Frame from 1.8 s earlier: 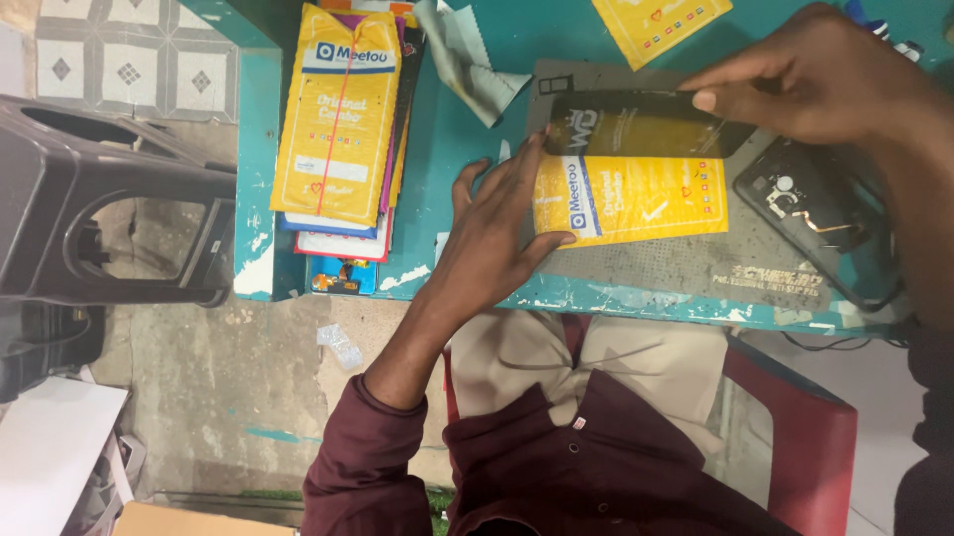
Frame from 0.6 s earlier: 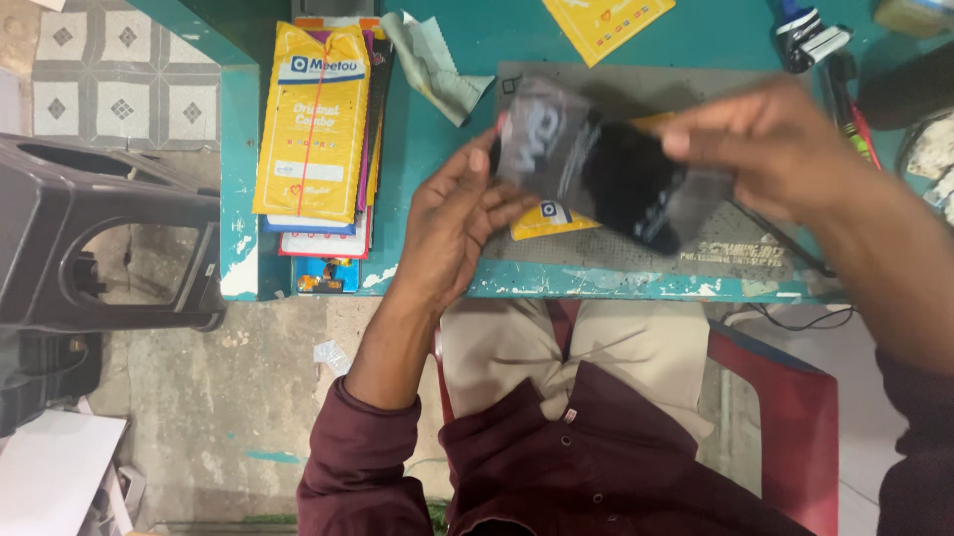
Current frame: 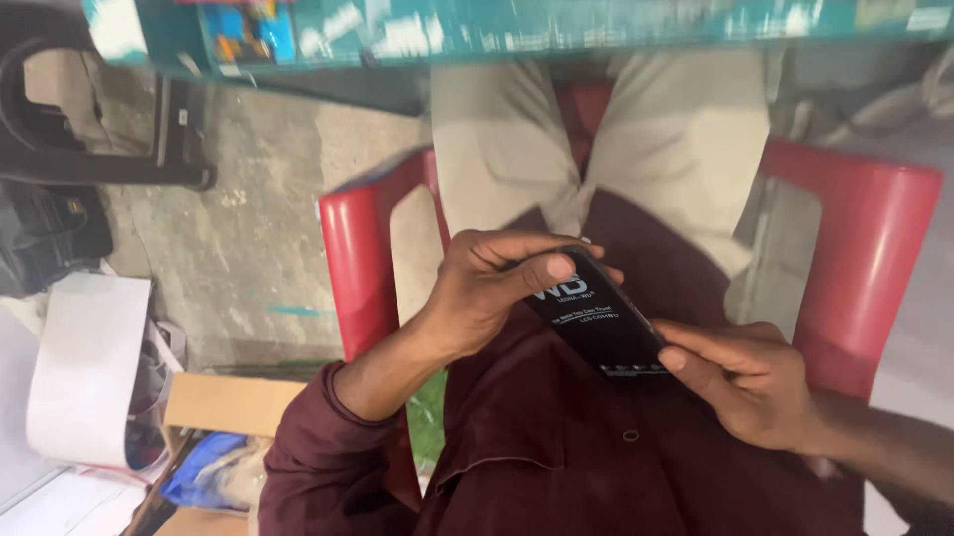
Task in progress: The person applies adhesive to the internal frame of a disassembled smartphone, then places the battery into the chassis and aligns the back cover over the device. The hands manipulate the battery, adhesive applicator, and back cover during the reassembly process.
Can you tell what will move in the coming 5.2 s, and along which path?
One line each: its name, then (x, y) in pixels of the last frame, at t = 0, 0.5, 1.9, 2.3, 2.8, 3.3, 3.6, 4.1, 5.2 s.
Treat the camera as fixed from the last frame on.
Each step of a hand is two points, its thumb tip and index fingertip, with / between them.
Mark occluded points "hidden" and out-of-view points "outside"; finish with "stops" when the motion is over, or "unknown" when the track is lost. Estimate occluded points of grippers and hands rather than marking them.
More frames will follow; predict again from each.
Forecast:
opened smartphone with WD-printed screen: (599, 316) (610, 363) (613, 373) stops
left hand: (561, 263)/(591, 255) (560, 306)/(592, 315) (580, 338)/(600, 340) stops
right hand: (668, 356)/(648, 319) (665, 385)/(636, 359) (658, 404)/(641, 390) (661, 407)/(642, 394) (657, 407)/(640, 393) stops

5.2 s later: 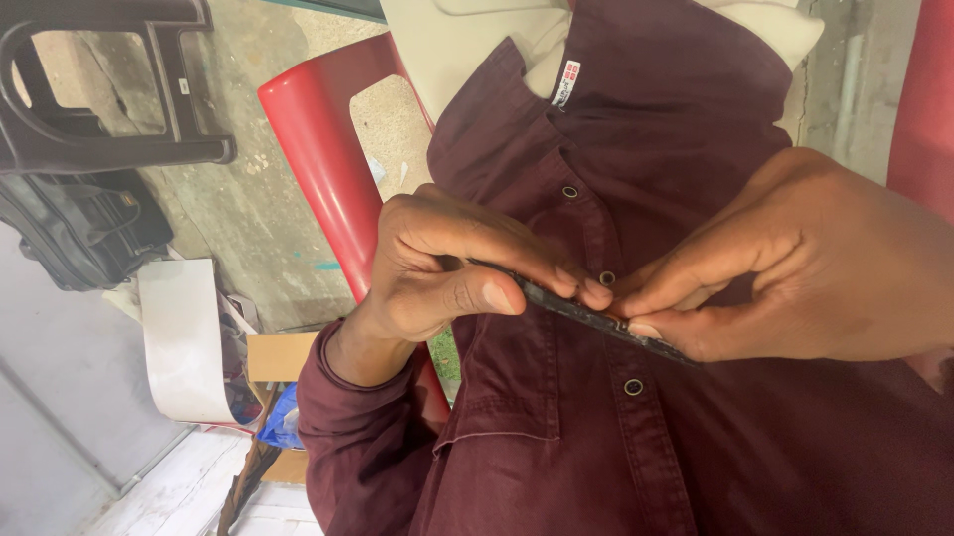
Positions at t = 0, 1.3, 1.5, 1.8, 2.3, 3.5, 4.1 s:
opened smartphone with WD-printed screen: (581, 314) (578, 317) (579, 319) (579, 318) (579, 324) (586, 258) (644, 41)
left hand: (516, 295)/(551, 282) (513, 296)/(547, 286) (512, 297)/(548, 288) (514, 295)/(547, 289) (514, 300)/(549, 293) (468, 181)/(549, 174) outside
right hand: (660, 334)/(630, 317) (654, 336)/(633, 321) (654, 337)/(631, 323) (654, 338)/(628, 320) (658, 341)/(630, 323) (674, 249)/(637, 217) (823, 9)/outside

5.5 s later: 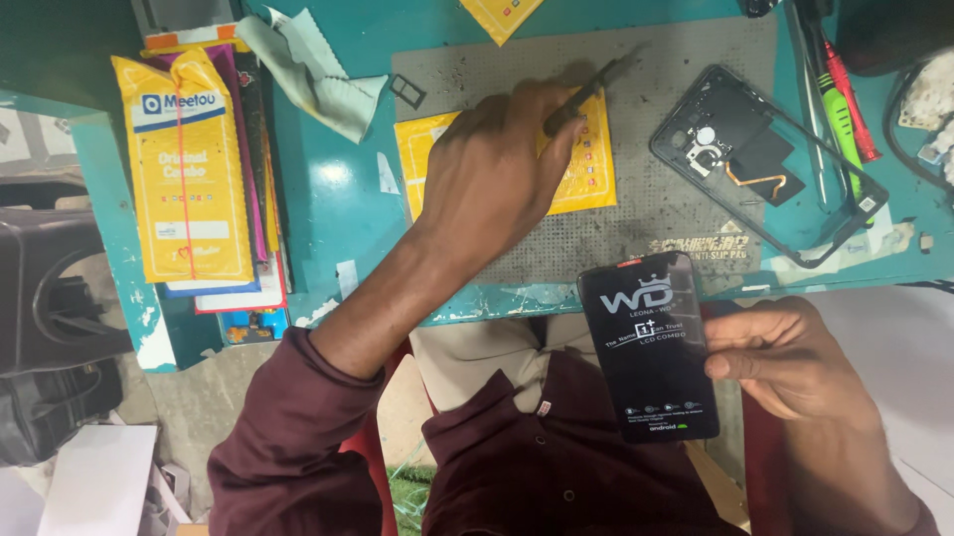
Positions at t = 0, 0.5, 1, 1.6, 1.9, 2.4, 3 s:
opened smartphone with WD-printed screen: (648, 347) (668, 333) (702, 177) (587, 126) (549, 161) (543, 179) (550, 192)
yellow Meetou padded envelope: (507, 161) (507, 161) (521, 191) (526, 194) (536, 192) stops
small black speaker module: (590, 89) hidden hidden hidden (666, 70) stops
left hand: (578, 130)/(558, 99) (636, 85)/(648, 35) (471, 258)/(463, 207) (458, 266)/(435, 225) (448, 269)/(433, 242) (448, 265)/(429, 246) (452, 262)/(418, 227)
right hand: (721, 366)/(697, 329) (741, 353)/(717, 317) (760, 200)/(723, 180) (589, 128)/(568, 105) (566, 193)/(533, 158) (538, 245)/(510, 212) (544, 245)/(518, 224)

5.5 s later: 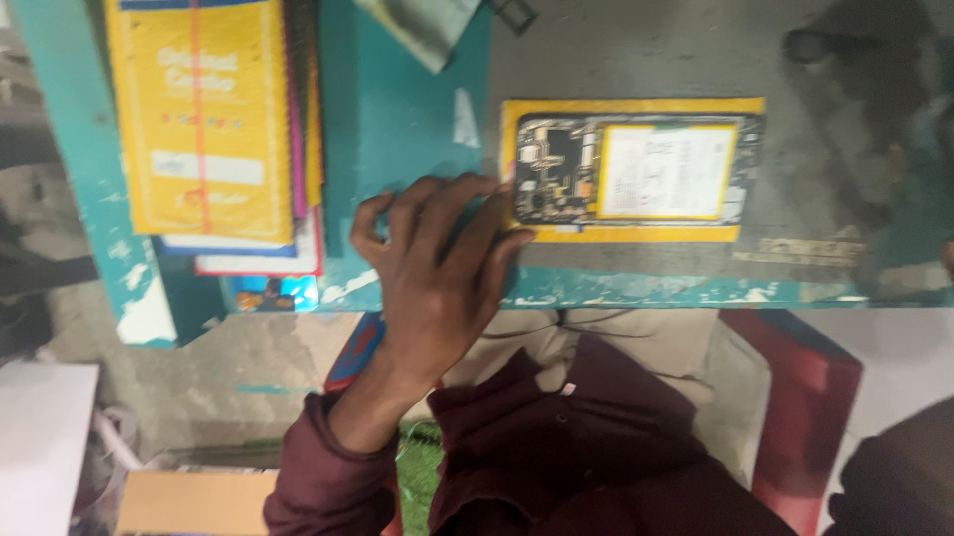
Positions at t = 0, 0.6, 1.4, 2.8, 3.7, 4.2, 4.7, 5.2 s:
black phone back frame: (891, 131) outside (790, 191) (665, 183) (775, 230) (870, 258) (949, 325) (823, 260)
small black speaker module: (832, 46) (832, 46) (832, 46) (892, 124) (838, 98) stops
thin orange flex cable: (918, 180) (918, 180) (918, 180) (918, 180) (918, 180) (835, 249) (870, 289) (948, 230)
left hand: (526, 241)/(505, 200) (532, 240)/(510, 196) (629, 277)/(671, 99) (599, 274)/(621, 70) (637, 289)/(688, 155) (674, 293)/(724, 219) (673, 307)/(747, 228) (679, 319)/(682, 190)
right hand: (915, 254)/(913, 232) (897, 245)/(886, 237) (703, 268)/(818, 97) (896, 178)/(884, 139) (902, 223)/(918, 221) (846, 310)/(842, 281) (802, 326)/(812, 305) (884, 222)/(881, 192)

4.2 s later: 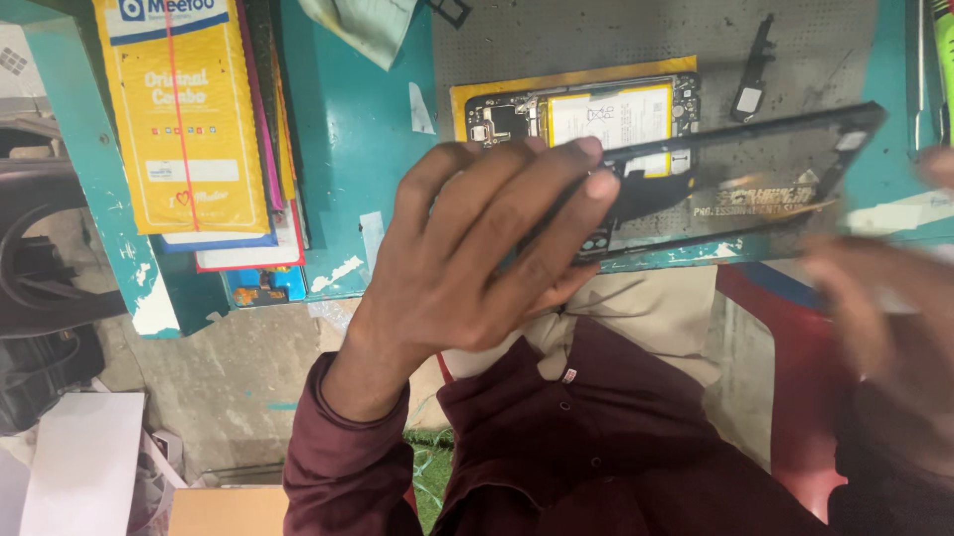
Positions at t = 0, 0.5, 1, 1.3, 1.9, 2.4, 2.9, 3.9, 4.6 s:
black phone back frame: (701, 189) (708, 199) (660, 190) (651, 176) (650, 210) (634, 225) (637, 192) (596, 212) (613, 235)
thin orange flex cable: (775, 208) (727, 211) (769, 152) (798, 112) hidden hidden (633, 173) (686, 86) (684, 80)
left hand: (593, 256)/(598, 177) (582, 265)/(585, 175) (602, 280)/(579, 161) (559, 223)/(566, 194) (531, 165)/(579, 237) (528, 155)/(555, 251) (427, 115)/(566, 111) (562, 211)/(584, 120) (588, 288)/(604, 143)
right hand: (816, 272)/(811, 244) (727, 278)/(723, 254) (763, 167)/(764, 142) (818, 144)/(811, 120) (677, 212)/(671, 185) (616, 183)/(621, 163) (652, 144)/(640, 159) (731, 84)/(715, 86) (659, 153)/(676, 123)

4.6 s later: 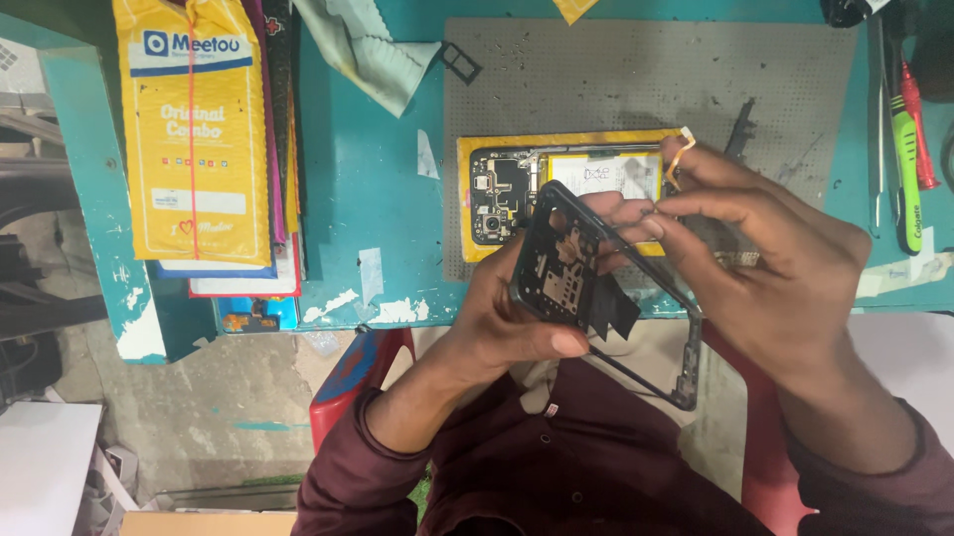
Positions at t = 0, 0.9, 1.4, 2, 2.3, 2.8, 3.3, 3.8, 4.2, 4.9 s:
black phone back frame: (608, 293) (601, 279) (598, 265) (604, 269) (608, 275) (609, 286) (608, 285) (605, 285) (606, 285) (614, 290)
thin orange flex cable: (678, 155) hidden hidden hidden (627, 209) (628, 231) (630, 252) (609, 253) stops
left hand: (584, 345)/(602, 204) (569, 305)/(585, 191) (599, 315)/(576, 192) (561, 278)/(570, 192) (566, 287)/(575, 196) (570, 301)/(582, 204) (567, 293)/(584, 201) (578, 297)/(585, 202) (572, 296)/(584, 205) (581, 297)/(592, 210)
right hand: (653, 218)/(670, 194) (643, 225)/(682, 164) (606, 254)/(622, 173) (627, 277)/(647, 154) (662, 249)/(674, 164) (645, 229)/(647, 204) (647, 256)/(659, 241) (627, 260)/(631, 246) (630, 264)/(637, 255) (654, 263)/(646, 250)

